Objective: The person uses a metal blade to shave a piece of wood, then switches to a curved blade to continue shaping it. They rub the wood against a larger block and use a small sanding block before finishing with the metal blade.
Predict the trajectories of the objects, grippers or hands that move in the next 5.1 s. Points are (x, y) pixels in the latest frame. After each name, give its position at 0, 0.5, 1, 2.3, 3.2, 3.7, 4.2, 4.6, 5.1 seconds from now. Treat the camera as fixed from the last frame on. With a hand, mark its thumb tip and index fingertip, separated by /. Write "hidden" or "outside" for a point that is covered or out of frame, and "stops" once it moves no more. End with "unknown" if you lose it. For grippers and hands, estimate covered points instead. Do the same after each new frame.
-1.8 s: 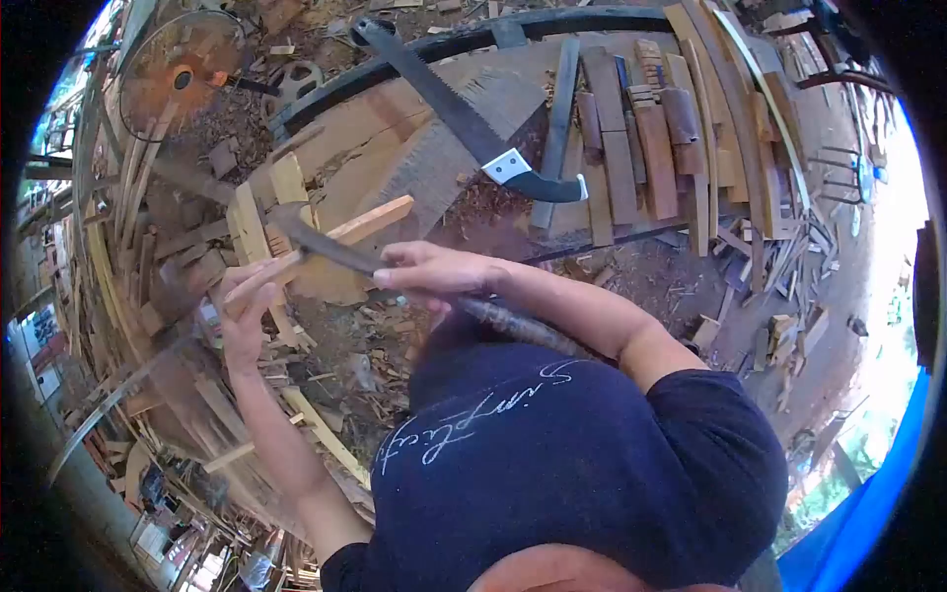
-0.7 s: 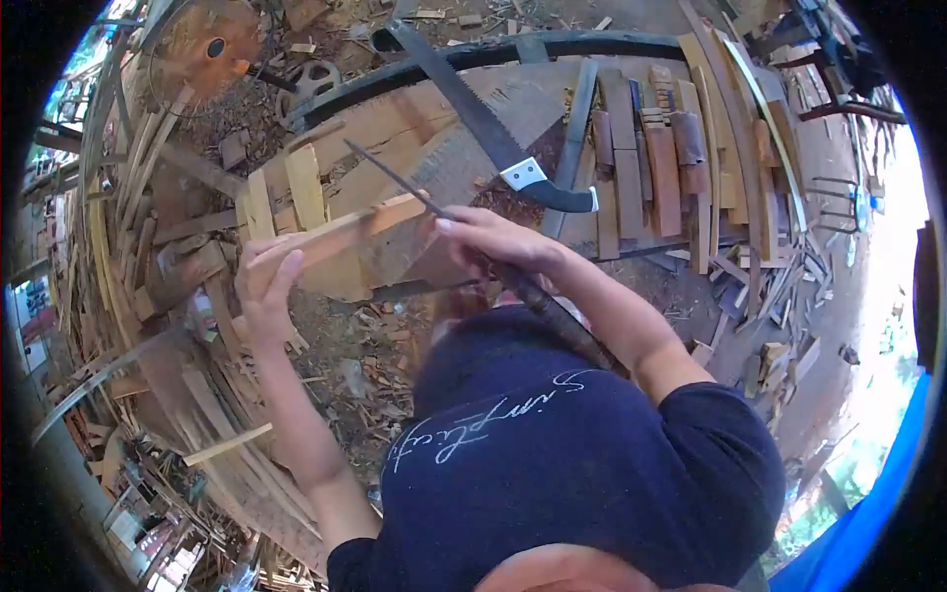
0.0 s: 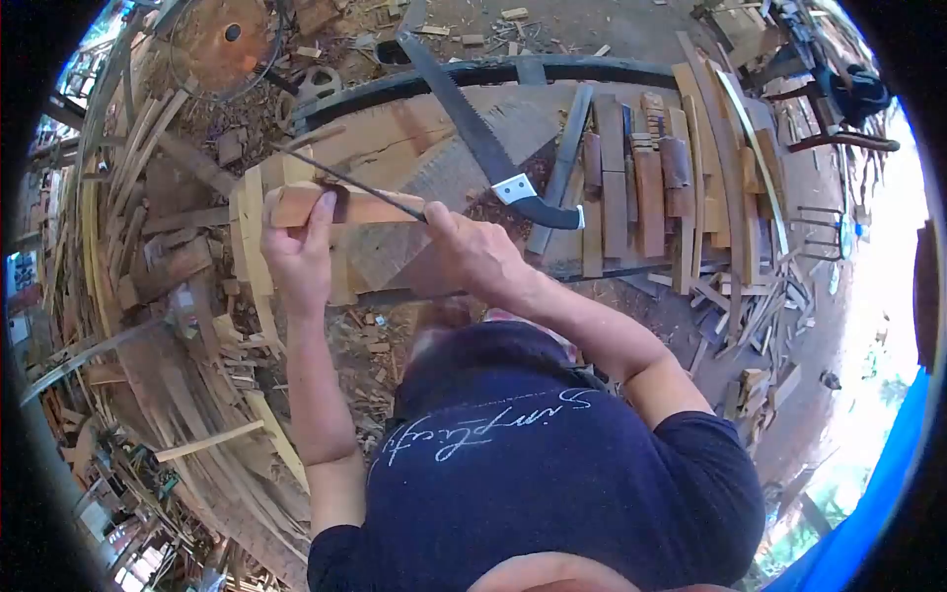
flat light-brown wooden slat: (355, 207) (350, 203) (351, 199) (351, 217) (352, 235) (350, 237) (348, 231) (351, 229) (358, 226)
long-handled curved billhook blade: (405, 210) (414, 210) (420, 202) (403, 221) (424, 230) (422, 226) (403, 250) (411, 237) (404, 241)
left hand: (326, 199)/(314, 190) (336, 190)/(326, 181) (343, 186)/(330, 174) (330, 222)/(320, 210) (324, 249)/(316, 237) (318, 251)/(304, 234) (307, 248)/(296, 235) (319, 245)/(309, 232) (330, 245)/(321, 232)
right hand: (442, 242)/(445, 226) (444, 242)/(450, 225) (444, 234)/(454, 218) (438, 245)/(439, 226) (452, 253)/(453, 241) (452, 259)/(453, 238) (448, 280)/(446, 262) (449, 261)/(445, 244) (444, 259)/(441, 242)

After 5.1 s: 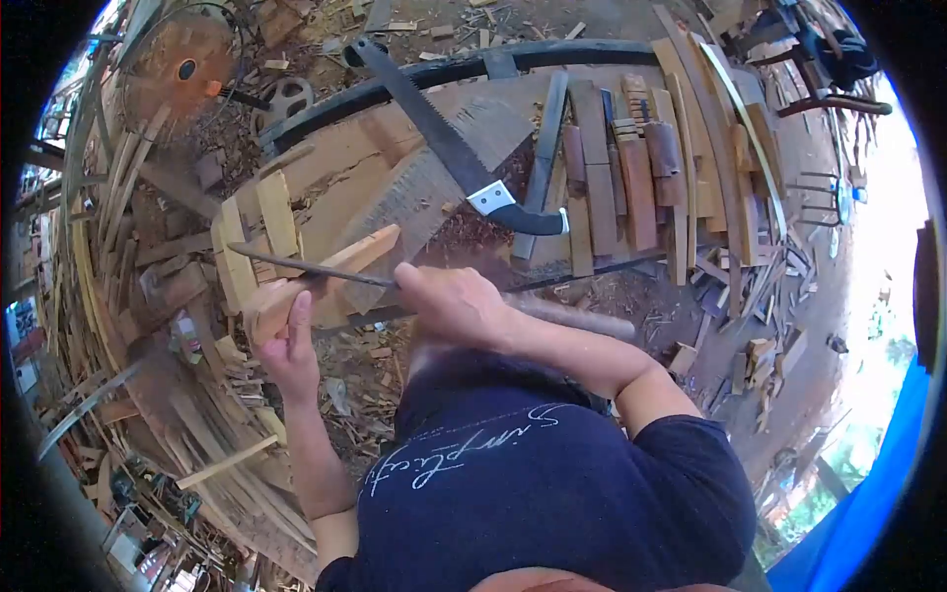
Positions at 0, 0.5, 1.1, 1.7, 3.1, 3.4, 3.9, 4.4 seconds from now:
flat light-brown wooden slat: (326, 275) (328, 276) (306, 274) (341, 268) (344, 271) (328, 272) (309, 280) (315, 279)
long-handled curved billhook blade: (376, 281) (381, 256) (453, 237) (436, 237) (429, 234) (434, 232) (384, 269) (415, 245)
left hand: (300, 300)/(289, 288) (300, 302)/(289, 291) (274, 295)/(260, 284) (317, 306)/(300, 290) (321, 309)/(297, 295) (299, 308)/(280, 294) (272, 314)/(262, 301) (290, 308)/(276, 296)
right hand: (419, 294)/(414, 278) (405, 284)/(416, 264) (460, 262)/(459, 245) (467, 264)/(463, 249) (461, 261)/(458, 246) (460, 253)/(461, 243) (418, 287)/(417, 275) (441, 267)/(447, 255)

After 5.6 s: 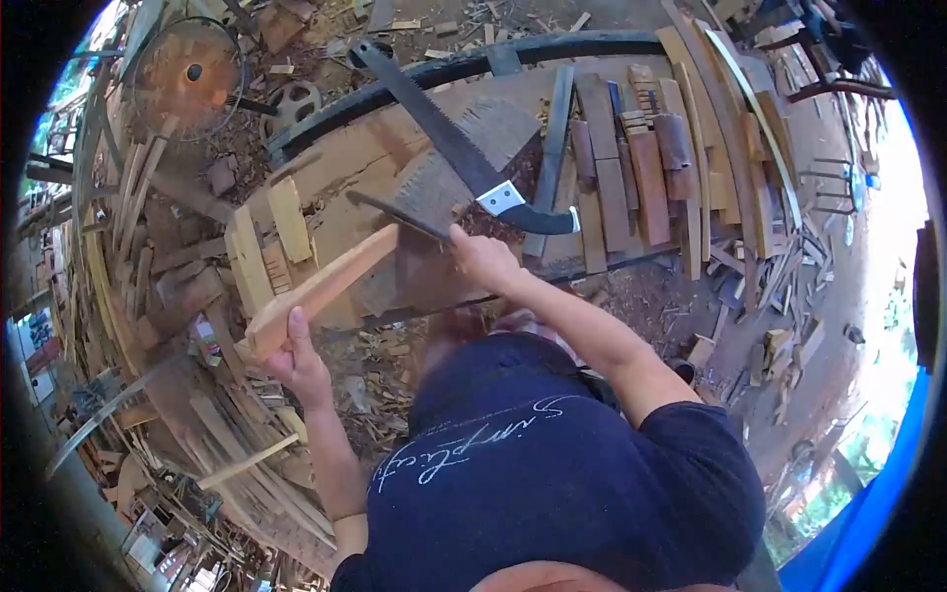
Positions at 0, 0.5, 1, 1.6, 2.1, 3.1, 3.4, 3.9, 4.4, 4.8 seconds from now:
flat light-brown wooden slat: (326, 283) (305, 239) (381, 256) (425, 332) (325, 409) (297, 353) (288, 335) (308, 307) (322, 297) (346, 246)
long-handled curved billhook blade: (435, 232) (443, 232) (476, 245) (442, 257) (370, 245) (281, 243) (374, 258) (373, 290) (398, 286) (414, 267)
left hand: (293, 316)/(278, 304) (339, 234)/(340, 226) (391, 257)/(397, 243) (417, 320)/(439, 305) (293, 425)/(320, 370) (311, 350)/(296, 348) (266, 347)/(247, 338) (275, 329)/(256, 319) (296, 305)/(271, 290) (318, 273)/(288, 269)
right hand: (461, 253)/(459, 238) (456, 255)/(462, 242) (494, 272)/(502, 260) (454, 299)/(441, 264) (394, 279)/(385, 272) (372, 276)/(345, 254) (409, 276)/(401, 264) (422, 313)/(411, 293) (440, 333)/(437, 301) (447, 304)/(447, 278)

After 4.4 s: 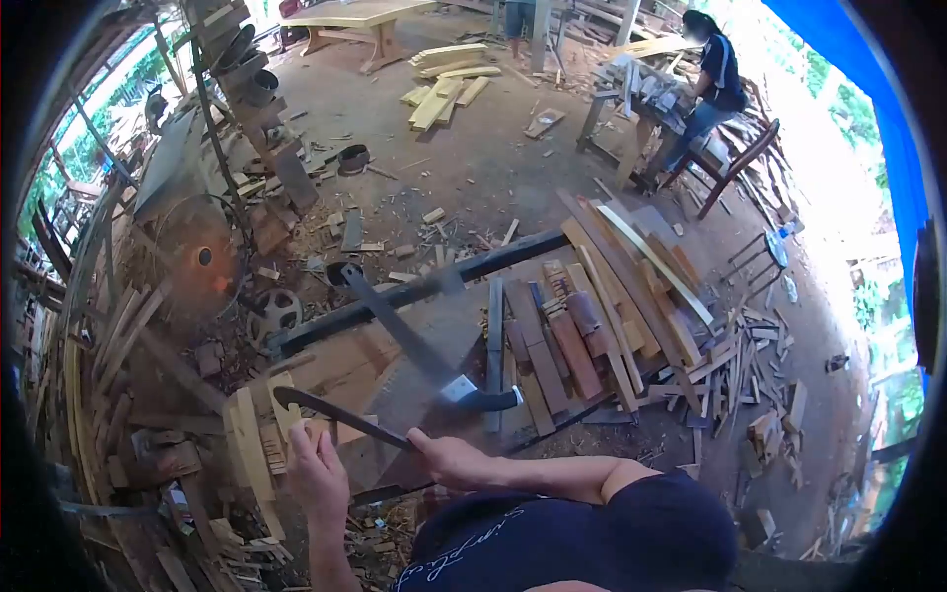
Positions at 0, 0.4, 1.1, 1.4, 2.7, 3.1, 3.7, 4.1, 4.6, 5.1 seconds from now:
flat light-brown wooden slat: (343, 432) (357, 406) (368, 387) (362, 362) (342, 445) (343, 443) (338, 442) (347, 441) (351, 438) (356, 432)
long-handled curved billhook blade: (391, 438) (401, 424) (447, 388) (456, 390) (413, 428) (400, 437) (385, 449) (397, 449) (404, 427) (417, 417)
left hand: (325, 436)/(308, 423) (337, 422)/(315, 417) (392, 406)/(384, 401) (398, 412)/(387, 401) (334, 460)/(321, 457) (334, 458)/(320, 452) (324, 458)/(317, 453) (335, 458)/(325, 451) stops
right hand: (423, 470)/(419, 448) (426, 448)/(424, 431) (458, 419)/(459, 397) (470, 415)/(472, 404) (442, 449)/(438, 434) (435, 456)/(427, 442) (418, 461)/(413, 447) (422, 456)/(421, 447) (427, 443)/(429, 434) (434, 443)/(428, 425)

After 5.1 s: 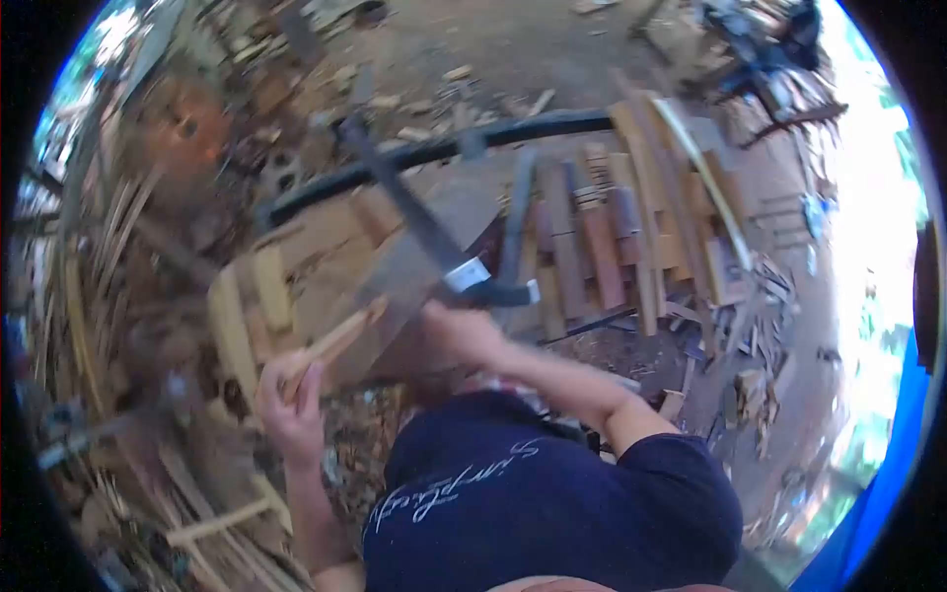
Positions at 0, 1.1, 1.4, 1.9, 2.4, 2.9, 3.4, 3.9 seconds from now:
long-handled curved billhook blade: (414, 308) (397, 314) (386, 325) (388, 331) (387, 338) (424, 301) (412, 371) (410, 345)
left hand: (311, 370)/(299, 361) (315, 368)/(304, 366) (315, 373)/(304, 370) (323, 383)/(309, 370) (317, 383)/(302, 374) (336, 381)/(322, 365) (355, 401)/(348, 382) (337, 394)/(328, 380)
right hand: (431, 341)/(427, 318) (424, 341)/(423, 324) (417, 355)/(415, 337) (422, 360)/(418, 343) (420, 355)/(417, 340) (437, 317)/(438, 304) (453, 374)/(442, 366) (435, 356)/(435, 345)

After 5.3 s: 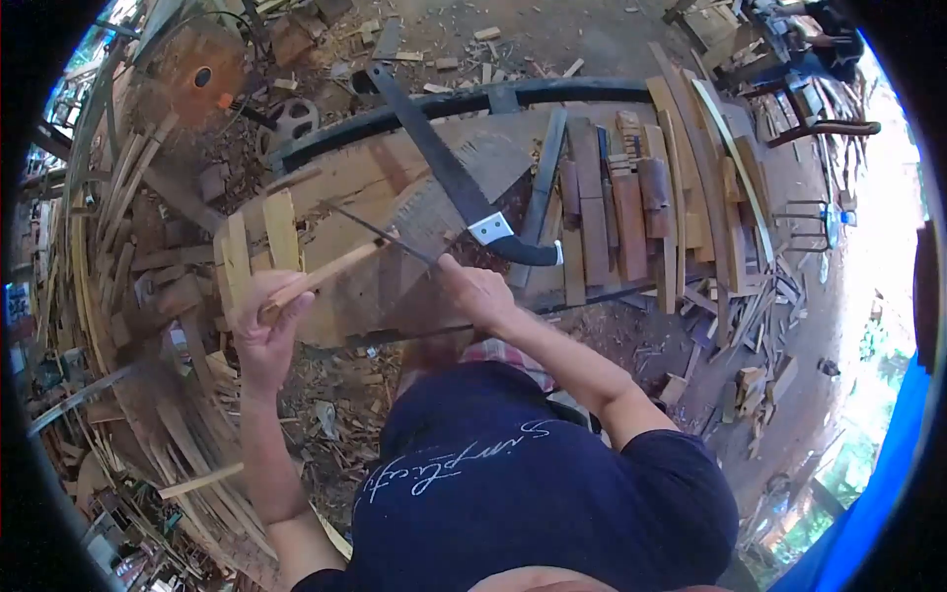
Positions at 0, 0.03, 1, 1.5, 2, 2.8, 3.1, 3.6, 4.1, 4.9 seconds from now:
flat light-brown wooden slat: (329, 272) (329, 270) (328, 252) (332, 259) (361, 285) (398, 337) (276, 325) (325, 277) (266, 294) (307, 261)
long-handled curved billhook blade: (423, 259) (419, 264) (418, 269) (437, 255) (446, 259) (454, 257) (447, 256) (438, 257) (424, 253) (413, 272)
left hand: (309, 300)/(299, 284) (308, 299)/(299, 282) (294, 278)/(285, 265) (294, 284)/(287, 270) (355, 328)/(341, 310) (429, 382)/(428, 368) (200, 326)/(206, 309) (225, 275)/(240, 260) (200, 298)/(206, 277) (246, 266)/(267, 273)
right hand: (455, 286)/(453, 273) (451, 290)/(449, 276) (442, 291)/(447, 279) (462, 280)/(459, 266) (467, 282)/(467, 267) (457, 278)/(454, 262) (455, 278)/(451, 265) (451, 255)/(455, 295) (437, 293)/(441, 268) (433, 303)/(433, 284)

